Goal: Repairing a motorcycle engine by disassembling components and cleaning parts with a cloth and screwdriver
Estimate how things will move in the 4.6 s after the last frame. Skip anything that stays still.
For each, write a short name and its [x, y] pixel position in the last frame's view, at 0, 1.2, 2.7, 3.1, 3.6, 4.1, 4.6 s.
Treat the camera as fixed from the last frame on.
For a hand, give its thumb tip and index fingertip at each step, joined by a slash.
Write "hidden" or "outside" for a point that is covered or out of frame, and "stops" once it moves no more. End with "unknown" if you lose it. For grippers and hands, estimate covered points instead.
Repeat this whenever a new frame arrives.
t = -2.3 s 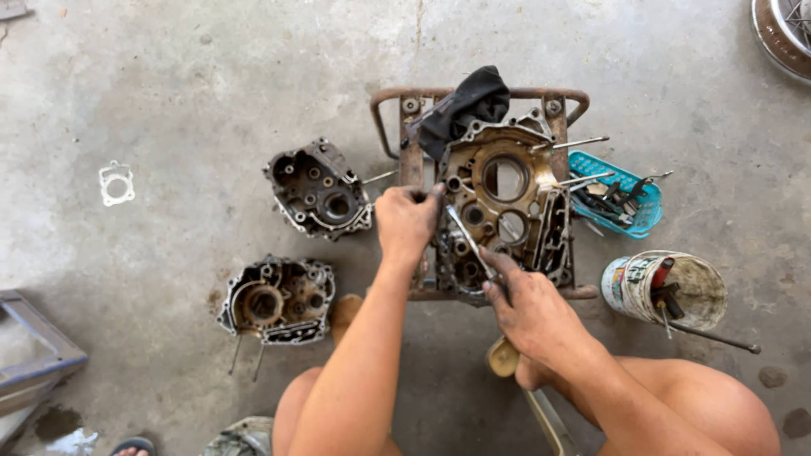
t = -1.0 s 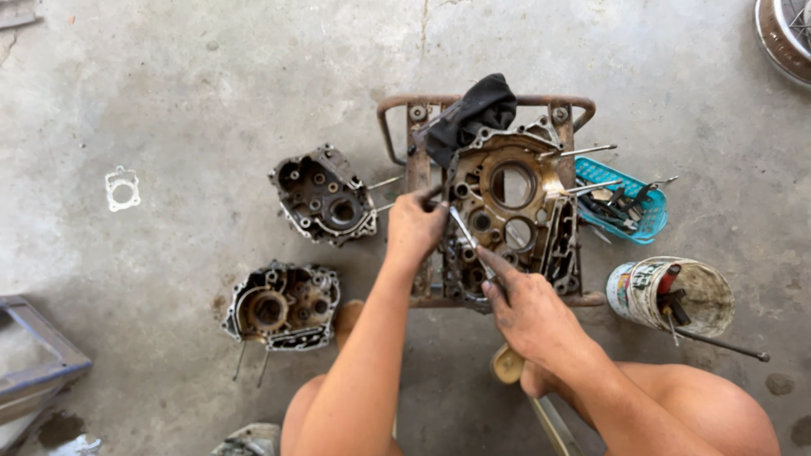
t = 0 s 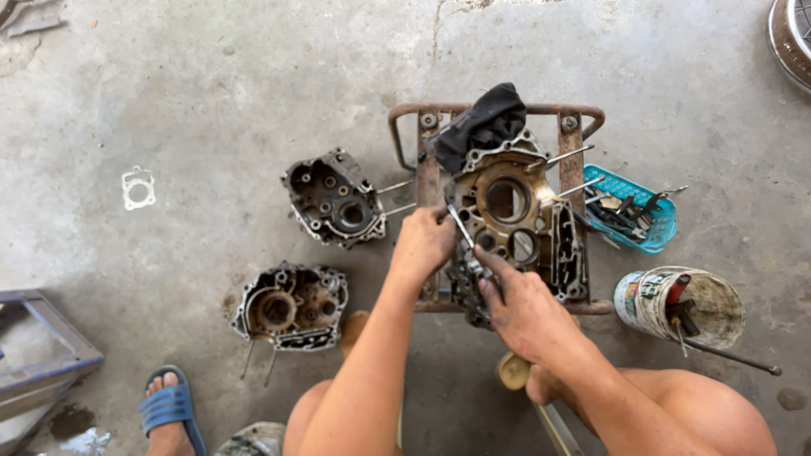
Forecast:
metal screwdriver with orange handle: [483, 263] [482, 261] [477, 253] stops
left hand: [450, 218]/[454, 225] [452, 210]/[453, 224] [449, 203]/[450, 222] [448, 207]/[448, 223] [443, 195]/[440, 218] [436, 201]/[440, 219] [460, 208]/[447, 201]
right hand: [486, 287]/[474, 255] [480, 281]/[471, 248] [475, 268]/[467, 234] [472, 273]/[464, 236] [464, 265]/[455, 229] [472, 276]/[462, 237] [469, 273]/[460, 235]

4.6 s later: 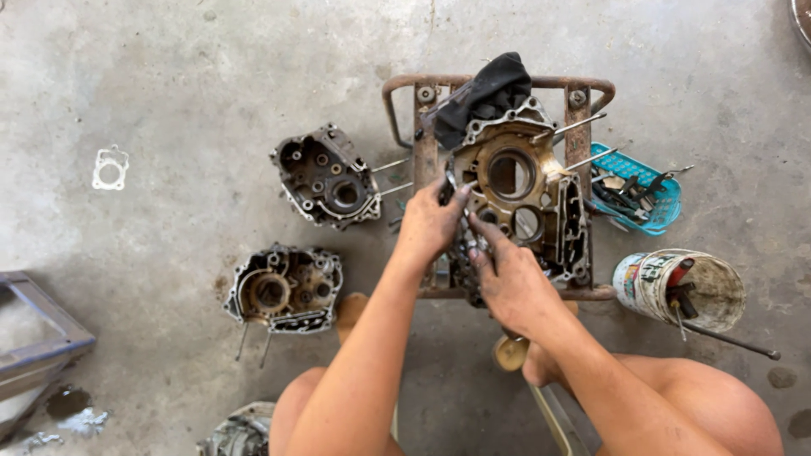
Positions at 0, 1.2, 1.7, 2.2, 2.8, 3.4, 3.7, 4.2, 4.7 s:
metal screwdriver with orange handle: [479, 238] [485, 245] [501, 223] [492, 224] [492, 224] [484, 226] [489, 226] [478, 229] [506, 239]
large oil-stained crankcase half with long studs: [517, 201] [516, 205] [517, 203] [517, 207] [516, 209] [516, 209] [514, 209] [514, 214] [505, 226]
left hand: [466, 189]/[452, 181] [471, 189]/[457, 185] [455, 194]/[446, 175] [450, 193]/[443, 176] [440, 186]/[427, 180] [464, 201]/[448, 206] [478, 217]/[443, 199] [467, 209]/[445, 201] [448, 228]/[427, 226]
right hand: [477, 259]/[467, 219] [486, 265]/[475, 234] [499, 236]/[489, 204] [492, 241]/[482, 204] [492, 241]/[483, 199] [483, 241]/[481, 209] [476, 242]/[484, 227] [459, 261]/[477, 240] [488, 265]/[502, 257]

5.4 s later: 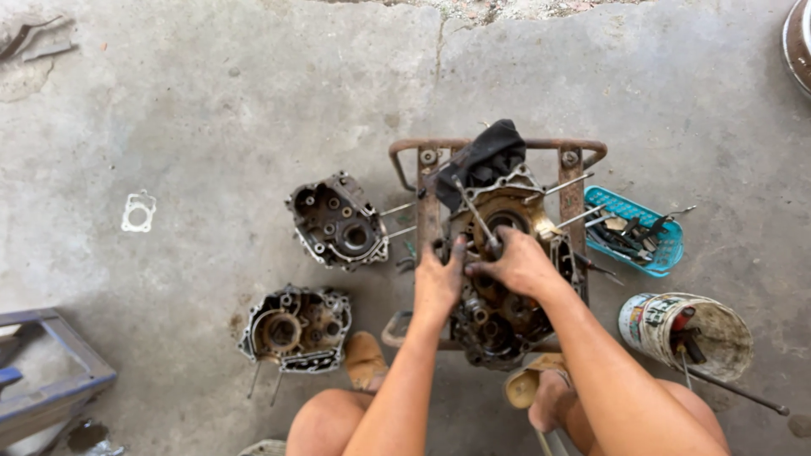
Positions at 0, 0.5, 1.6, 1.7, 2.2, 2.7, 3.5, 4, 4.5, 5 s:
metal screwdriver with orange handle: [488, 236] [481, 237] [490, 275] [489, 301] [491, 330] [493, 326] [496, 326] [497, 322] stops
large oil-stained crankcase half with long studs: [509, 263] [512, 257] [517, 251] [519, 254] [520, 249] [524, 247] stops
left hand: [459, 239]/[441, 246] [452, 244]/[442, 259] [457, 280]/[439, 246] [462, 279]/[446, 250] [467, 276]/[438, 238] [468, 267]/[444, 234] [470, 263]/[446, 233] [472, 259]/[445, 232] [474, 282]/[451, 246] [491, 279]/[445, 239]
right hand: [472, 266]/[492, 252] [465, 270]/[484, 248] [479, 294]/[484, 242] [478, 321]/[474, 274] [491, 351]/[480, 309] [492, 346]/[483, 304] [488, 347]/[483, 313] [480, 341]/[476, 304] [491, 344]/[486, 311] [491, 344]/[486, 312]

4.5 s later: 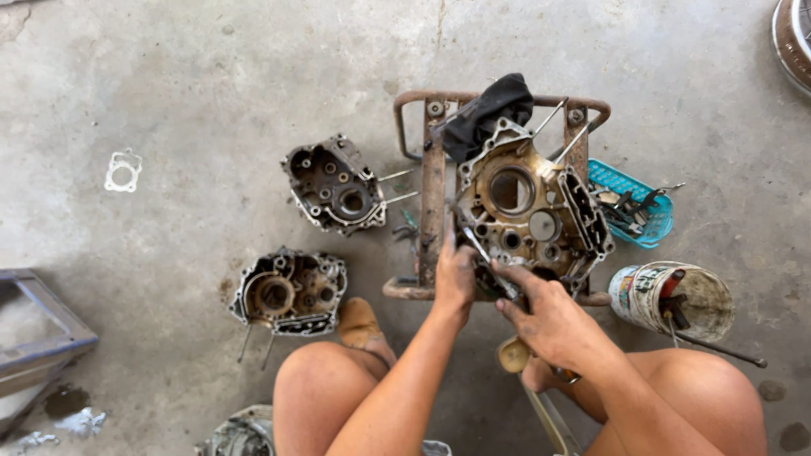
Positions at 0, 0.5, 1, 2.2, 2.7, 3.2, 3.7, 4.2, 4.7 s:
metal screwdriver with orange handle: [507, 286] [506, 285] [507, 287] [499, 275] [499, 275] [496, 280] [510, 263] [503, 263] [498, 262]
left hand: [477, 249]/[454, 216] [492, 247]/[447, 209] [495, 244]/[453, 202] [491, 249]/[450, 207] [490, 245]/[451, 205] [485, 248]/[445, 205] [457, 236]/[455, 209] [463, 238]/[456, 222] [463, 240]/[455, 216]
right hand: [495, 304]/[489, 274] [496, 303]/[490, 275] [495, 305]/[490, 276] [492, 292]/[486, 264] [498, 291]/[489, 254] [493, 296]/[484, 258] [501, 270]/[498, 234] [489, 274]/[483, 238] [491, 270]/[486, 237]

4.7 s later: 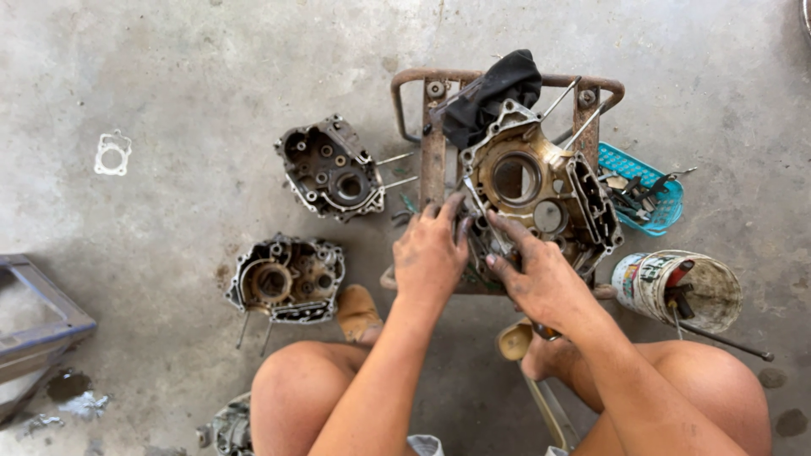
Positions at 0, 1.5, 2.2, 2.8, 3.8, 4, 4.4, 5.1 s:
metal screwdriver with orange handle: [503, 250] [496, 266] [502, 265] [504, 263] [509, 260] [511, 254] [513, 259] [499, 262]
left hand: [467, 226]/[458, 201] [457, 217]/[457, 208] [470, 226]/[465, 218] [470, 224]/[464, 213] [476, 223]/[470, 213] stops
right hand: [496, 258]/[491, 223] [486, 279]/[479, 249] [498, 278]/[489, 243] [501, 278]/[490, 241] [510, 270]/[497, 250] [511, 264]/[497, 244] [514, 270]/[503, 251] [500, 283]/[492, 255]

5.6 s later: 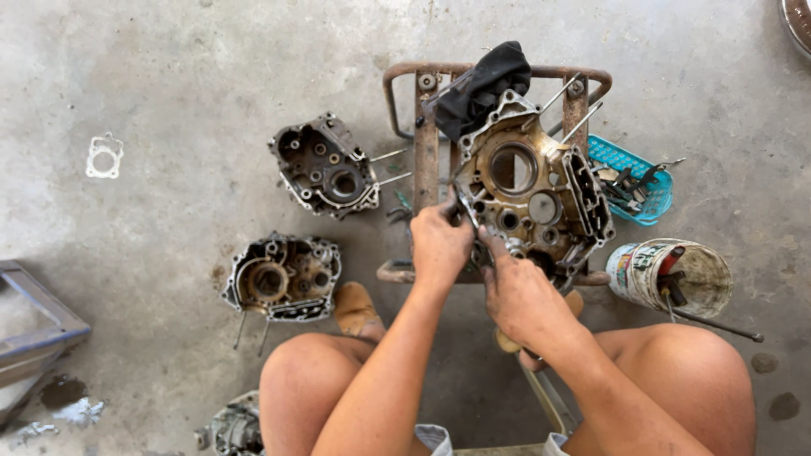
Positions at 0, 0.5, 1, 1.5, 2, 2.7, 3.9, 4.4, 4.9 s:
metal screwdriver with orange handle: [488, 253] [483, 248] [485, 250] [481, 250] [484, 248] [504, 252] [494, 227] [502, 216] [503, 198]
large oil-stained crankcase half with long studs: [530, 191] [530, 191] [527, 193] [525, 194] [528, 196] [533, 193] [527, 203] stops
left hand: [467, 216]/[465, 209] [467, 216]/[463, 209] [464, 220]/[465, 214] [461, 220]/[464, 219] [465, 218]/[465, 216] [470, 216]/[462, 212] [460, 171]/[463, 168] [461, 182]/[463, 172] [463, 178]/[462, 170]
right hand: [488, 275]/[482, 239] [484, 267]/[478, 232] [486, 269]/[480, 234] [485, 267]/[479, 235] [487, 267]/[481, 236] [500, 268]/[494, 234] [489, 244]/[483, 210] [501, 228]/[491, 211] [502, 209]/[498, 195]

